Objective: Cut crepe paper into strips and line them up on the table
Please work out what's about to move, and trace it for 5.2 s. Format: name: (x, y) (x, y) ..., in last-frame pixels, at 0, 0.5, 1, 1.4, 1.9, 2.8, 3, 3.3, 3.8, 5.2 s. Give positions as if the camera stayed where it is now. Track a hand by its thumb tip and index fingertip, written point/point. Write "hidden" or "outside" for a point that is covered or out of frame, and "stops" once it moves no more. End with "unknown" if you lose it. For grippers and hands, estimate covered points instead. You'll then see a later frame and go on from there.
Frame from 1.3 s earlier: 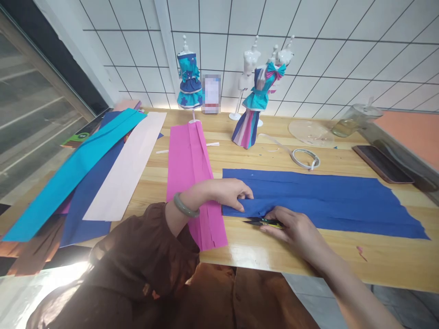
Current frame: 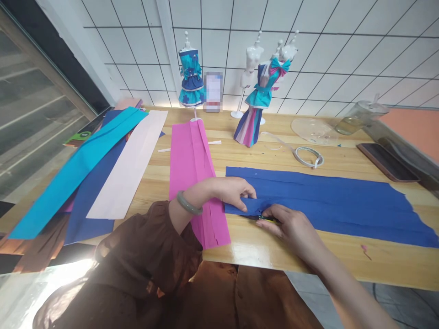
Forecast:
yellow and black thread snips: (263, 218) (260, 219) (257, 218) (258, 219) (258, 220) (256, 220) (256, 220) (255, 220) (252, 221) (243, 220)
right hand: (259, 221)/(263, 219) (255, 223)/(261, 220) (254, 222)/(259, 220) (254, 223)/(259, 220) (255, 223)/(260, 221) (249, 221)/(255, 221) (249, 222)/(255, 222) (248, 221)/(255, 221) (245, 223)/(254, 221) (238, 220)/(247, 219)

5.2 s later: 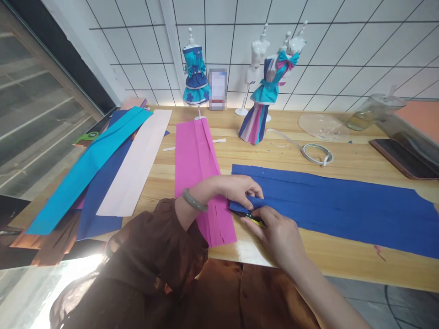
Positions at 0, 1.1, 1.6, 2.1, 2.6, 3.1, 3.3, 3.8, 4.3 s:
yellow and black thread snips: (252, 218) (247, 227) (403, 228) (429, 209) outside outside stops
wide dark blue crepe paper sheet: (333, 205) (335, 204) (348, 202) (368, 209) (350, 207) (331, 203) (316, 185) (246, 172) (231, 176)
left hand: (251, 209)/(262, 205) (252, 210)/(262, 203) (259, 207)/(256, 204) (265, 205)/(252, 203) (269, 189)/(261, 183) (258, 172)/(247, 172) (244, 153)/(232, 154) (184, 151)/(177, 148) (168, 158)/(162, 152)
right hand: (245, 218)/(253, 218) (244, 231)/(252, 225) (386, 232)/(389, 230) unknown

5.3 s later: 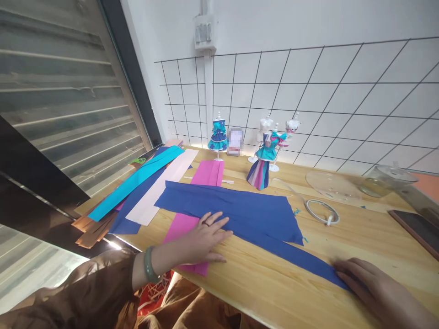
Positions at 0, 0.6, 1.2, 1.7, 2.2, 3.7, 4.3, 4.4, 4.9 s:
narrow dark blue crepe paper strip: (264, 241) (251, 232) (269, 240) (272, 241) (271, 241) (269, 245) stops
left hand: (225, 259)/(233, 232) (183, 237)/(193, 220) (233, 254)/(234, 235) (233, 251)/(233, 237) (232, 250)/(233, 237) (231, 250)/(232, 238) (230, 247)/(231, 238) stops
right hand: (342, 270)/(332, 269) (335, 268)/(331, 264) (346, 262)/(337, 254) (302, 227)/(298, 232) (300, 211)/(302, 216) (303, 215)/(302, 220) (301, 215)/(302, 220) (306, 222)/(306, 229) (310, 246)/(311, 255)

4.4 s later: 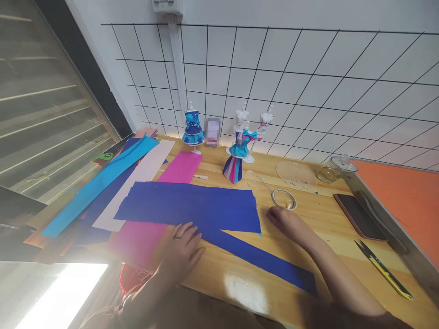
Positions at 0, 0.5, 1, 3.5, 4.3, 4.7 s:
wide dark blue crepe paper sheet: (191, 206) (191, 206) (191, 206) (191, 211) (133, 175) (154, 171)
narrow dark blue crepe paper strip: (232, 245) (232, 245) (232, 245) (240, 249) (239, 248) (235, 243)
left hand: (201, 246)/(203, 236) (199, 246)/(203, 237) (230, 255)/(236, 254) (148, 216)/(156, 202) (82, 158)/(80, 156) (98, 184)/(104, 170)
right hand: (269, 214)/(268, 220) (269, 237)/(269, 244) (229, 256)/(226, 260) (234, 252)/(235, 241) (233, 250)/(234, 241) (235, 245)/(237, 246)

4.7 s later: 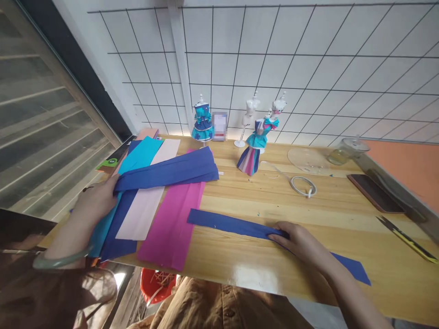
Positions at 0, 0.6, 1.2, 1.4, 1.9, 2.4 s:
wide dark blue crepe paper sheet: (168, 172) (147, 180) stops
narrow dark blue crepe paper strip: (271, 234) (273, 231) (265, 220) (259, 216) stops
left hand: (115, 192)/(118, 176) (208, 213)/(205, 214) (202, 204)/(203, 196) (201, 200)/(200, 191) (200, 196)/(197, 188) (198, 198)/(196, 189)
right hand: (272, 235)/(271, 236) (281, 233)/(283, 234) (340, 228)/(341, 232) (341, 219)/(338, 218) (346, 245)/(343, 242) (364, 245)/(361, 245)

